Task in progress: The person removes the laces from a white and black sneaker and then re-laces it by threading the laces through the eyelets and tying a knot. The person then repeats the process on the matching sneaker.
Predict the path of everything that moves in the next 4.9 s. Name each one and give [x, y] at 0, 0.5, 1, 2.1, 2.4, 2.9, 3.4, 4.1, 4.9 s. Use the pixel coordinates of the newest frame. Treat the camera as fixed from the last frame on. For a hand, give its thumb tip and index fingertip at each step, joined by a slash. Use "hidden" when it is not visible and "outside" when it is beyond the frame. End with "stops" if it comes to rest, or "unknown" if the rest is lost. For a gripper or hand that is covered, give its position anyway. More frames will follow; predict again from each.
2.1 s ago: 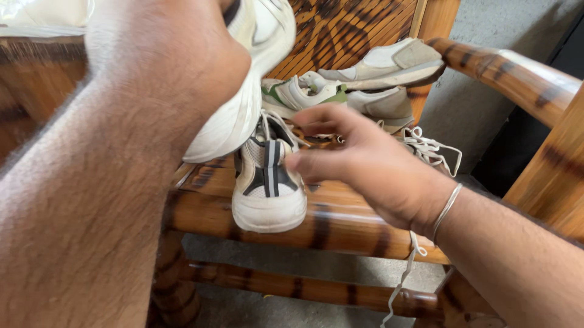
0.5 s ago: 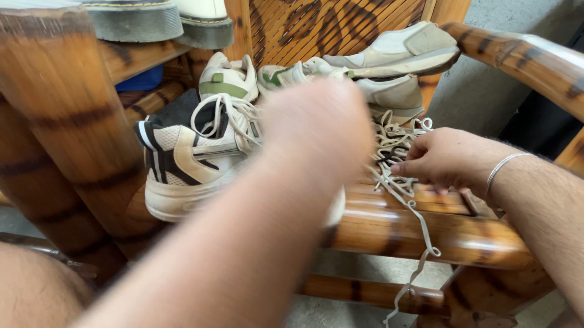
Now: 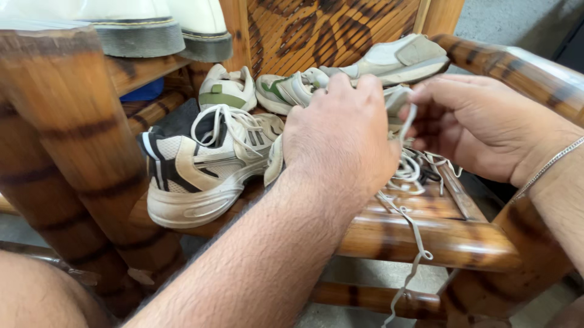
white and black sneaker, unlaced: [276, 162] [297, 158] stops
white shoelace: [407, 120] [389, 79] [360, 144] [443, 154] [399, 207] [405, 203] [431, 157] [446, 185] [427, 222]
left hand: [381, 144]/[355, 98] [376, 39]/[380, 37] [297, 16]/[302, 35] [441, 142]/[430, 146] [418, 88]/[438, 99] [406, 99]/[411, 105] [412, 218]/[401, 211] [414, 198]/[404, 184] [397, 143]/[381, 123]
right hand: [417, 93]/[415, 100] [397, 114]/[398, 125] [412, 172]/[397, 160] [426, 85]/[407, 100] [410, 82]/[406, 101] [419, 143]/[392, 139] [455, 67]/[432, 82] [429, 96]/[420, 115] [420, 133]/[423, 144]

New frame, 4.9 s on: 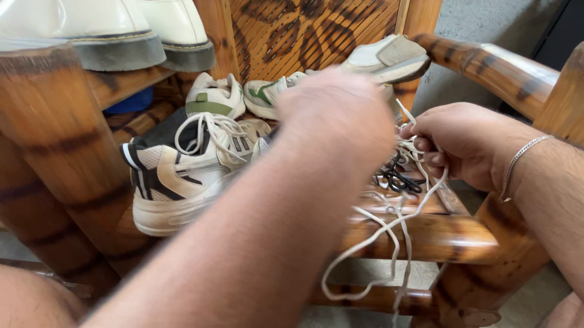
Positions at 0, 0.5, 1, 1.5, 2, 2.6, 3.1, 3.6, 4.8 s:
white and black sneaker, unlaced: [263, 148] [263, 148] [263, 148] [263, 148] [311, 174] [319, 177] [332, 205] [341, 215] [336, 208]
white shoelace: [411, 214] [424, 234] [422, 215] [432, 209] [425, 210] [414, 192] [424, 194] [426, 202] [403, 229]
left hand: [375, 139]/[360, 120] [380, 196]/[366, 174] [389, 212]/[379, 207] [362, 106]/[356, 97] [335, 132]/[322, 127] [349, 108]/[330, 102] [352, 137]/[331, 140] [357, 140]/[344, 149] [329, 141]/[319, 139]
right hand: [401, 128]/[404, 139] [378, 183]/[385, 199] [399, 137]/[401, 150] [384, 130]/[382, 140] [366, 127]/[361, 130] [373, 100]/[370, 105] [359, 116]/[358, 115] [368, 127]/[366, 122] [336, 127]/[341, 158]

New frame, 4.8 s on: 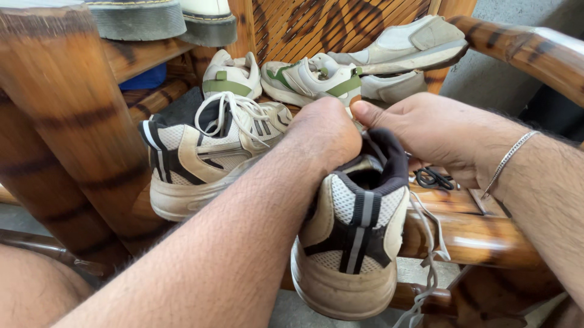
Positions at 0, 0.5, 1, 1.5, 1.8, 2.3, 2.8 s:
white and black sneaker, unlaced: [354, 205] [341, 203] [410, 208] [341, 202] [337, 198] [331, 198] [332, 193]
white shoelace: [427, 232] [408, 228] [328, 77] [402, 229] [398, 230] [402, 219] [401, 189]
left hand: [349, 133]/[337, 130] [351, 131]/[345, 132] [262, 5]/[276, 25] [365, 65]/[359, 90] [334, 67]/[335, 89] [385, 145]/[340, 154] [349, 141]/[332, 140]
right hand: [360, 118]/[362, 152] [375, 129]/[368, 139] [380, 149]/[380, 147] [343, 114]/[361, 72] [329, 98]/[346, 45] [364, 93]/[360, 100] [424, 43]/[411, 46]

